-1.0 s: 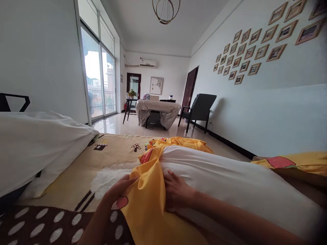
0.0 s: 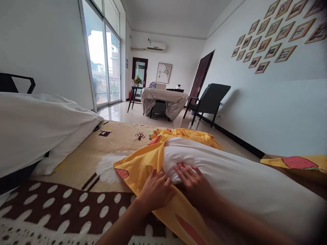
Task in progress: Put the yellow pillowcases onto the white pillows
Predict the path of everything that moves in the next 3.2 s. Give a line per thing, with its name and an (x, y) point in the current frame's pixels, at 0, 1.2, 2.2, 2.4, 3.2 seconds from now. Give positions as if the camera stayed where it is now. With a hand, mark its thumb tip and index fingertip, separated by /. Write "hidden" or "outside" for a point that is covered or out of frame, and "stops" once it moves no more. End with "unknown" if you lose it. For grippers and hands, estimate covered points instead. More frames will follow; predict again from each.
yellow rabbit-print pillowcase: (147, 174) (150, 177) (163, 179) (160, 180) (167, 181)
white pillow: (235, 189) (237, 191) (234, 187) (235, 191) (250, 196)
left hand: (174, 190)/(168, 187) (191, 212)/(188, 208) (145, 165)/(148, 168) (151, 165)/(150, 164) (141, 162)/(141, 159)
right hand: (181, 182)/(175, 168) (182, 196)/(178, 200) (190, 175)/(185, 174) (187, 209)/(174, 193) (211, 185)/(204, 175)

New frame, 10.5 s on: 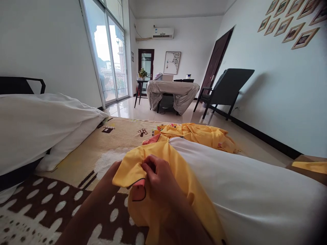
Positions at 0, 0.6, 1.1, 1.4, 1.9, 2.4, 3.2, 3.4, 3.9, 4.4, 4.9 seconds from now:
right hand: (142, 165)/(143, 170) (143, 159)/(144, 166) (139, 166)/(136, 169) (139, 164)/(136, 170) (142, 159)/(142, 167) (144, 163)/(142, 167) (139, 167)/(139, 171) (139, 168)/(140, 172) (141, 162)/(141, 166) (142, 159)/(142, 163) (141, 158)/(142, 163)

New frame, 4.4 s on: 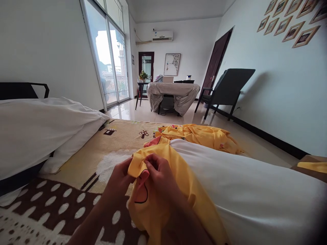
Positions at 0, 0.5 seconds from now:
left hand: (142, 173)/(140, 171) (143, 170)/(141, 162)

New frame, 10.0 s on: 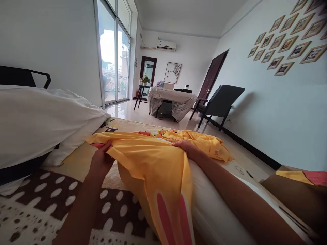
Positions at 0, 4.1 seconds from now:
yellow rabbit-print pillowcase: (156, 170) (135, 144)
white pillow: (217, 204) (222, 144)
left hand: (111, 141)/(115, 142) (119, 169)/(120, 160)
right hand: (171, 145)/(172, 144) (211, 116)/(220, 124)

